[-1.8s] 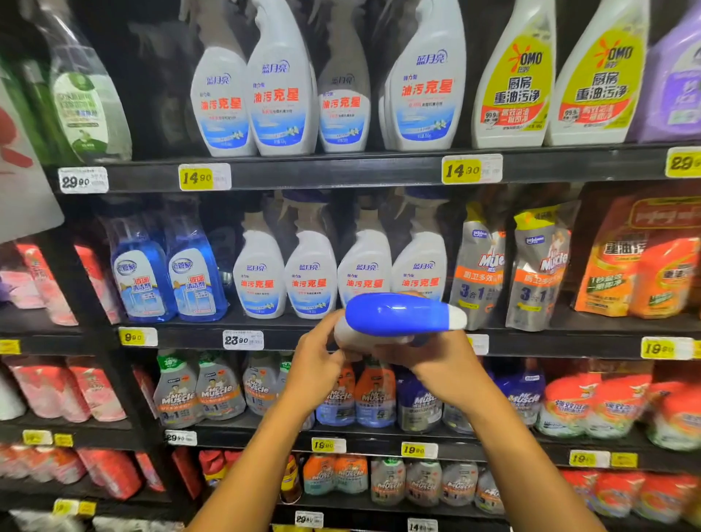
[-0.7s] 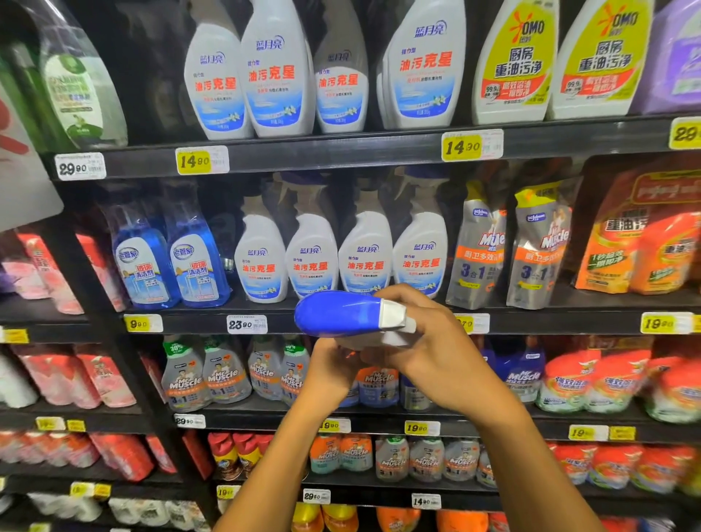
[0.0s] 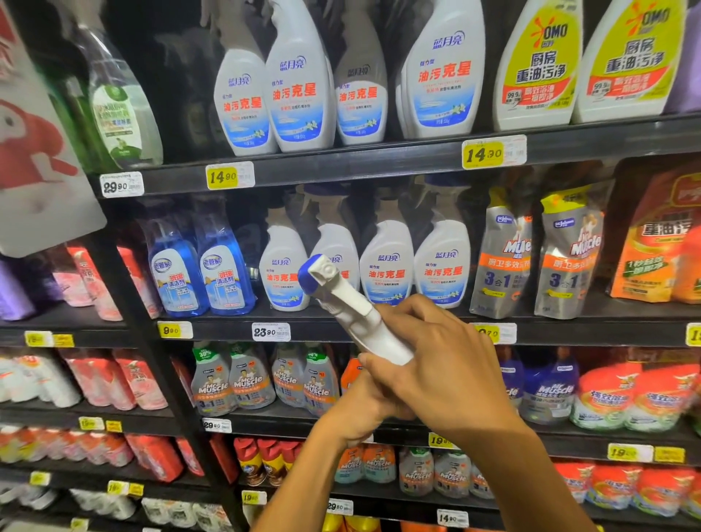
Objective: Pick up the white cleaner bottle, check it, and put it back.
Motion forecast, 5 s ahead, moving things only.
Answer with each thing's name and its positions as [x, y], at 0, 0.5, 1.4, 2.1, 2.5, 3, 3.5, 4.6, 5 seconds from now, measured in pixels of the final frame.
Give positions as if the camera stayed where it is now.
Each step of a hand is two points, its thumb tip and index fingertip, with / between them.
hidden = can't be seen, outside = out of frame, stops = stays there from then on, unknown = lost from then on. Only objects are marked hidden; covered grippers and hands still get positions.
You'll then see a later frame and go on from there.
white spray bottle with blue cap: [386, 346] [426, 348] [431, 291] [434, 287] [420, 272] [377, 151] [366, 75] [363, 77] [363, 70]
left hand: [416, 406]/[430, 359] [415, 393]/[416, 353] [410, 283]/[429, 293] [422, 328]/[437, 306] [422, 290]/[435, 286] [371, 174]/[363, 157] [350, 79]/[339, 67] [311, 117]/[259, 68] [324, 85]/[283, 31]
right hand: [357, 356]/[363, 309] [422, 304]/[417, 303] [438, 255]/[408, 270] [444, 225]/[418, 225] [400, 176]/[394, 165] [369, 58]/[368, 62] [351, 34]/[364, 12] [355, 51]/outside [365, 50]/outside

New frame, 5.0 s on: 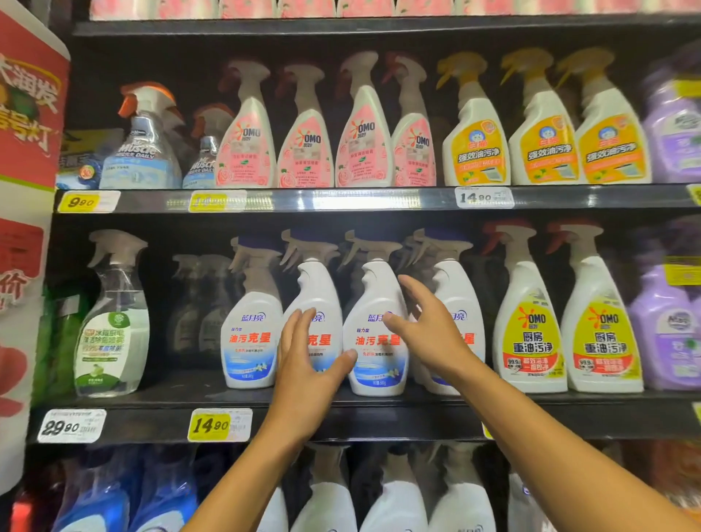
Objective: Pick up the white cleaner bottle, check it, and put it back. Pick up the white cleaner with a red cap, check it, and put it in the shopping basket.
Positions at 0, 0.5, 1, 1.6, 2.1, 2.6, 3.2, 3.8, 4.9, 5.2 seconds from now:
white spray bottle with blue cap: [378, 327] [355, 337] stops
white OMO spray bottle with red cap: [528, 324] [528, 324] [526, 320] [539, 320] [570, 347] outside outside outside outside outside
left hand: [351, 352]/[318, 303] [441, 391]/[448, 374] [501, 387]/[506, 372] [529, 380]/[533, 364] [591, 389]/[532, 366] outside unknown
right hand: [386, 318]/[394, 278] [537, 311]/[550, 284] [520, 320]/[537, 297] [538, 317]/[541, 288] [569, 323]/[564, 314] [691, 516]/[640, 497] outside outside outside outside

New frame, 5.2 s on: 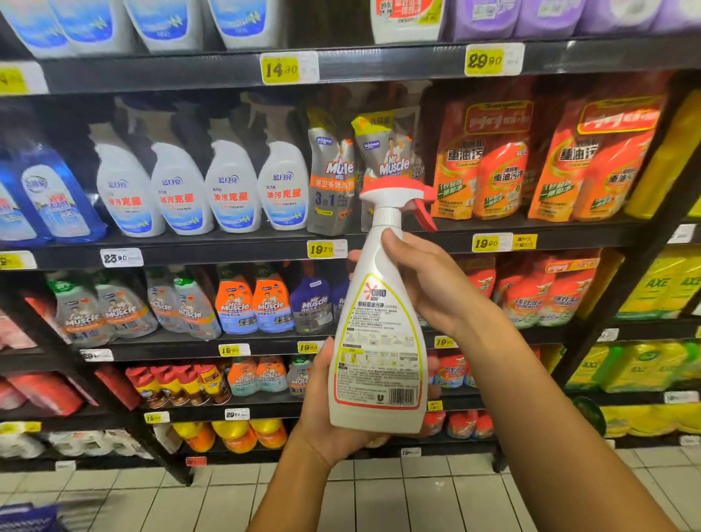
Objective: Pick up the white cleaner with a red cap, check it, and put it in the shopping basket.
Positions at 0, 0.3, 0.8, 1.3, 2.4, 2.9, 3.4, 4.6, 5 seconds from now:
white OMO spray bottle with red cap: [379, 329] [374, 324] [389, 297] [390, 278] [372, 300] [406, 311] [410, 285] [415, 283] [437, 255]
left hand: [354, 335]/[409, 339] [345, 342]/[392, 333] [394, 345]/[364, 297] [391, 341]/[376, 311] [368, 335]/[365, 301] [407, 364]/[405, 327] [381, 267]/[403, 276] [414, 334]/[410, 309] [423, 332]/[411, 293]
right hand: [379, 235]/[365, 244] [374, 237]/[360, 244] [382, 233]/[374, 225] [397, 215]/[395, 207] [375, 309]/[383, 260] [411, 231]/[395, 238] [407, 242]/[391, 261] [420, 226]/[407, 207] [457, 187]/[421, 189]

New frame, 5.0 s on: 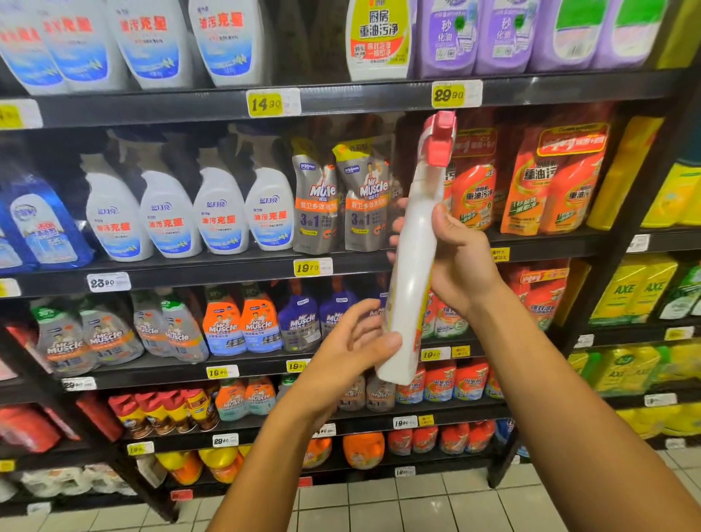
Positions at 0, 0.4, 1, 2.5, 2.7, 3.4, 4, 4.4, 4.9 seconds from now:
white OMO spray bottle with red cap: [412, 269] [408, 281] [396, 286] [402, 317] [403, 323] [419, 325] [356, 361] [140, 469] outside
left hand: [401, 339]/[390, 305] [409, 348]/[401, 313] [392, 336]/[390, 318] [392, 359]/[382, 319] [395, 361]/[395, 330] [421, 362]/[429, 344] [350, 401]/[344, 376] [124, 522]/[132, 491] outside
right hand: [426, 207]/[395, 209] [421, 215]/[387, 217] [384, 231]/[391, 221] [416, 271]/[413, 246] [425, 260]/[409, 245] [440, 269]/[431, 254] [351, 316]/[338, 307] [124, 416]/[124, 422] outside

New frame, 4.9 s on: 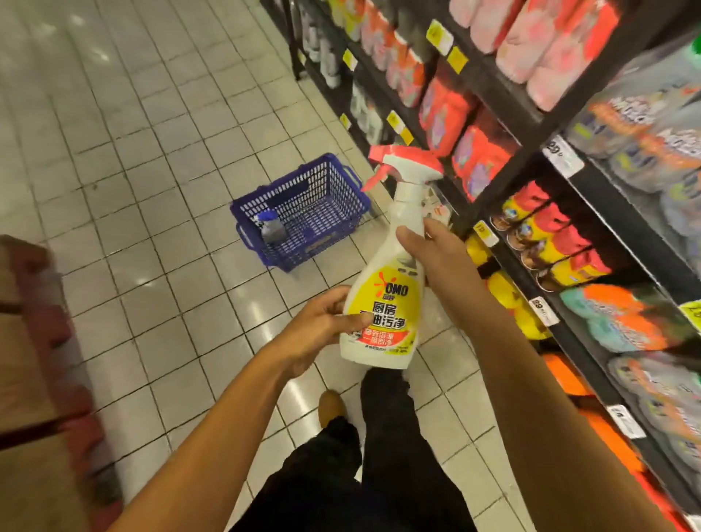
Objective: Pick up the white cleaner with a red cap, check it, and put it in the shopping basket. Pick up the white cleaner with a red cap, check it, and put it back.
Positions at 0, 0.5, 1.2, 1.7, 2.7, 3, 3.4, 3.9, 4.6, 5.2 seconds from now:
white OMO spray bottle with red cap: [388, 283] [302, 172] [269, 213] [269, 231] [269, 236] [269, 236] [269, 236] hidden hidden hidden
left hand: [367, 311]/[370, 292] [296, 192]/[297, 190] [233, 226]/[232, 222] [236, 243]/[237, 241] [243, 200]/[245, 198] [273, 189]/[278, 188] [391, 273]/[402, 275] outside unknown
right hand: [392, 225]/[388, 222] [289, 140]/[289, 137] [263, 217]/[264, 210] [263, 233]/[260, 227] [289, 194]/[292, 198] [318, 184]/[320, 185] [491, 353]/[500, 341] unknown

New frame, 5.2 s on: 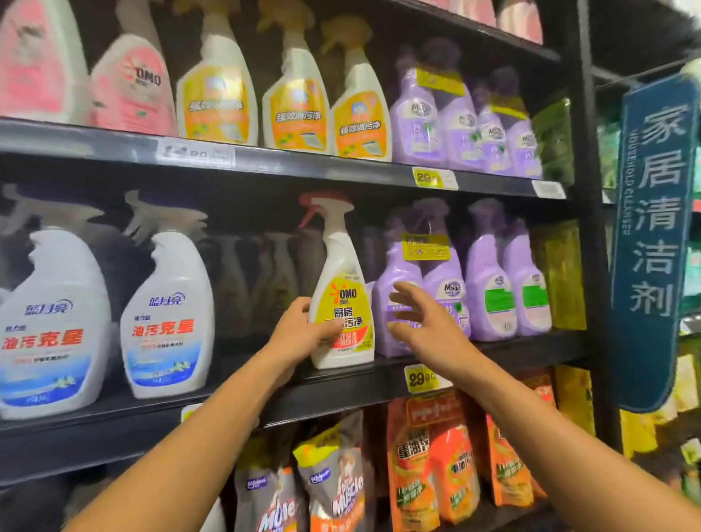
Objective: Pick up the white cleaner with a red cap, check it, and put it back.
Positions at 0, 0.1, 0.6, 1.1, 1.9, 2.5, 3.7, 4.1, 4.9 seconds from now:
white OMO spray bottle with red cap: [342, 298] [338, 300] [353, 324] [341, 394] [303, 481] outside outside outside outside
left hand: [344, 322]/[327, 308] [341, 319]/[329, 309] [363, 352]/[354, 342] [389, 462]/[352, 418] outside/[305, 523] outside outside outside outside
right hand: [390, 324]/[392, 285] [385, 317]/[388, 281] [368, 285]/[360, 297] [360, 345]/[351, 360] [286, 404]/[289, 404] outside outside outside outside

